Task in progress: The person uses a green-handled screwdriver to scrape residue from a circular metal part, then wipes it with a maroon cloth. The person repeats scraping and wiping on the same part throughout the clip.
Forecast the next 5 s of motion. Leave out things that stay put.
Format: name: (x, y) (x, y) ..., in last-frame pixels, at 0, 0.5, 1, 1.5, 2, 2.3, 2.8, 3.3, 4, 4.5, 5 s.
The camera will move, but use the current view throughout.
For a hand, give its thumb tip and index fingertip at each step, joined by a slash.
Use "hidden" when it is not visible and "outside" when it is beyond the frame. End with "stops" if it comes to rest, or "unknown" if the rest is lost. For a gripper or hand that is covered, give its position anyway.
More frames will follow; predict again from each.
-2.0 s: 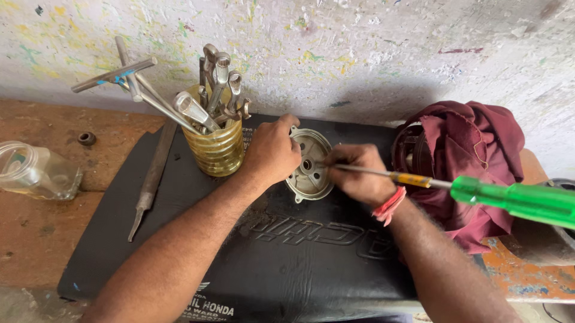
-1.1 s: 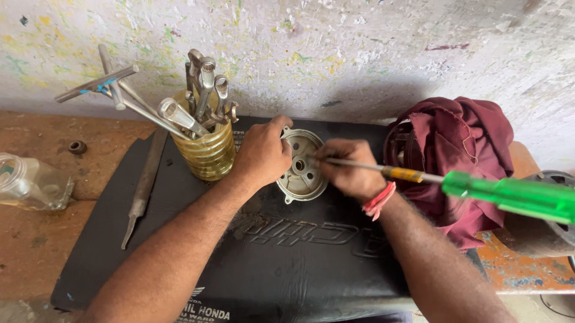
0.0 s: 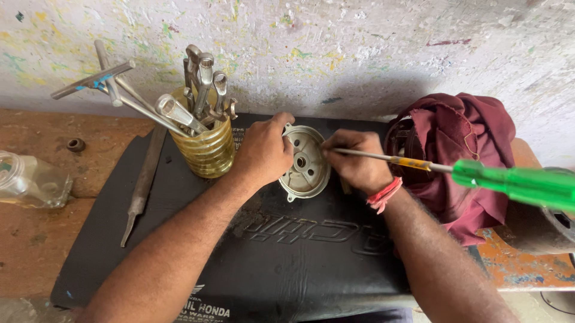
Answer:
green-handled screwdriver: (413, 163) (412, 168) (408, 168) (405, 177) (471, 156) (410, 186) (415, 145) (390, 153) (405, 144) (410, 134) (399, 140)
circular metal cover: (302, 161) (302, 162) (303, 162) (304, 161) (297, 159) (294, 144) (295, 162) (291, 165) (296, 161) stops
left hand: (287, 139)/(290, 121) (287, 140)/(290, 121) (288, 139)/(290, 120) (288, 139)/(292, 120) (285, 132)/(278, 121) (317, 134)/(303, 121) (320, 142)/(317, 125) (318, 142)/(315, 125) stops
right hand: (325, 152)/(323, 149) (325, 154)/(322, 149) (320, 161)/(321, 156) (325, 162)/(323, 158) (341, 153)/(345, 152) (313, 166)/(314, 163) (315, 152)/(317, 154) (305, 161)/(306, 161) (310, 160)/(307, 157) stops

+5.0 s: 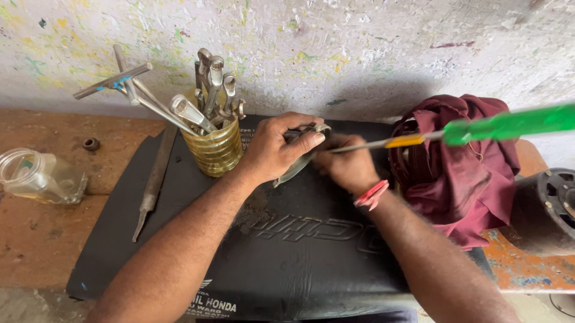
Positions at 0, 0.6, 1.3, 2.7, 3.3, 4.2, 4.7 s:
green-handled screwdriver: (405, 141) (402, 141) (420, 147) (408, 133) (402, 127) (409, 124) (393, 155)
circular metal cover: (302, 159) (300, 160) (304, 155) (314, 148) stops
left hand: (323, 138)/(322, 121) (321, 137)/(321, 120) (308, 136)/(309, 122) (323, 138)/(322, 120) (317, 135)/(318, 118) stops
right hand: (316, 157)/(315, 156) (313, 157)/(312, 155) (318, 155)/(318, 156) (315, 153)/(316, 155) (310, 156)/(309, 155) (312, 149)/(310, 151) (304, 160)/(305, 161)

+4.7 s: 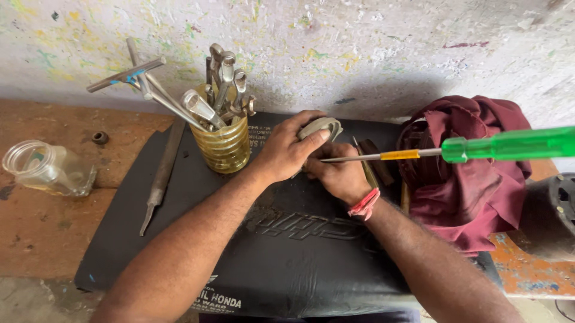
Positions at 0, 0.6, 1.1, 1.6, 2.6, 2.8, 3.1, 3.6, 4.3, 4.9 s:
green-handled screwdriver: (400, 155) (392, 170) (405, 151) (410, 151) (396, 191) (411, 150) (408, 155) (405, 142) (407, 131) (417, 125)
circular metal cover: (319, 145) (319, 144) (312, 143) stops
left hand: (327, 134)/(327, 117) (324, 131)/(325, 117) (313, 121)/(313, 111) (307, 119)/(312, 116) (302, 116)/(309, 117) stops
right hand: (310, 158)/(311, 159) (311, 164)/(313, 159) (315, 158)/(318, 155) (313, 166)/(320, 169) (308, 174)/(309, 173) (311, 162)/(315, 162) (311, 165)/(314, 164) (315, 165)/(320, 165) (319, 154)/(322, 155) (319, 157)/(322, 157)

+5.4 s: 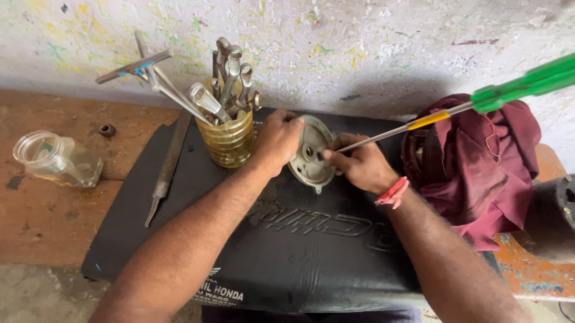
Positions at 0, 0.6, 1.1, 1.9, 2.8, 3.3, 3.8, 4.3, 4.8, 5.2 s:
green-handled screwdriver: (428, 119) (348, 55) (277, 78) (302, 111) (320, 115) (326, 121) (348, 127) (353, 131) (322, 112) (310, 124)
circular metal cover: (311, 152) (322, 152) (330, 154) (314, 160) (314, 164) stops
left hand: (299, 122)/(299, 123) (305, 151)/(298, 124) (327, 121)/(328, 122) (330, 148)/(324, 142) (332, 152)/(327, 148) (332, 150)/(327, 148) (335, 155)/(333, 144) (326, 153)/(330, 142) (327, 149)/(323, 146) (331, 154)/(324, 152)
right hand: (326, 156)/(328, 158) (352, 132)/(356, 143) (376, 123)/(356, 129) (340, 156)/(335, 143) (337, 158)/(335, 143) (332, 159)/(332, 145) (332, 159)/(335, 147) (332, 160)/(333, 150) stops

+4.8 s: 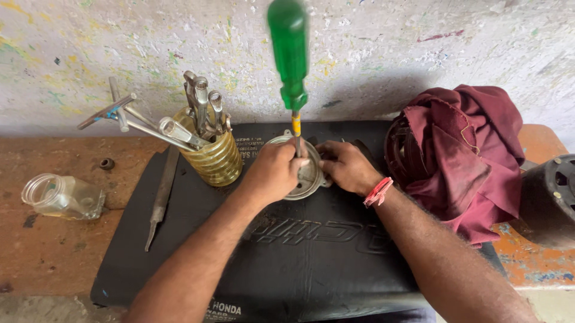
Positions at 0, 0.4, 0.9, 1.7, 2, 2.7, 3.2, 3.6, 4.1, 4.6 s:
green-handled screwdriver: (296, 126) (286, 138) (297, 147) (304, 130) (299, 132) (292, 125) (298, 119) (309, 119) (317, 136) (303, 125)
circular metal cover: (301, 171) (301, 175) (306, 174) (286, 161) (285, 161) (290, 172) (296, 177) (293, 175) (284, 164) (294, 174)
left hand: (307, 160)/(302, 158) (310, 165)/(303, 163) (312, 161)/(305, 157) (316, 168)/(311, 164) (315, 168)/(309, 165) (309, 168)/(302, 163) (305, 167)/(304, 160) (306, 169)/(305, 167) (315, 175)/(310, 171) (304, 172)/(306, 163)
right hand: (319, 165)/(313, 153) (319, 167)/(315, 155) (318, 166)/(313, 157) (317, 166)/(313, 158) (318, 167)/(311, 157) (315, 170)/(313, 157) (317, 171)/(314, 159) (311, 172)/(313, 158) stops

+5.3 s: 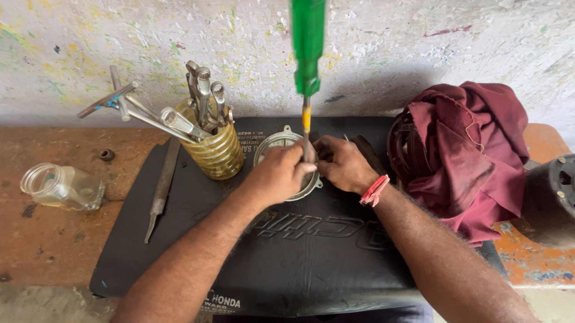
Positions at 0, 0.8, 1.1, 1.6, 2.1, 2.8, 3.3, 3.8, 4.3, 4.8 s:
green-handled screwdriver: (306, 118) (308, 136) (305, 123) (300, 130) (321, 132) (314, 118) (315, 114) (300, 122) (313, 123) (320, 113)
left hand: (313, 165)/(307, 160) (319, 169)/(312, 160) (315, 166)/(308, 160) (315, 159)/(307, 156) (318, 169)/(313, 162) (316, 158)/(307, 152) (316, 161)/(310, 143) (319, 158)/(311, 153) (313, 157)/(306, 152) (315, 162)/(309, 146)

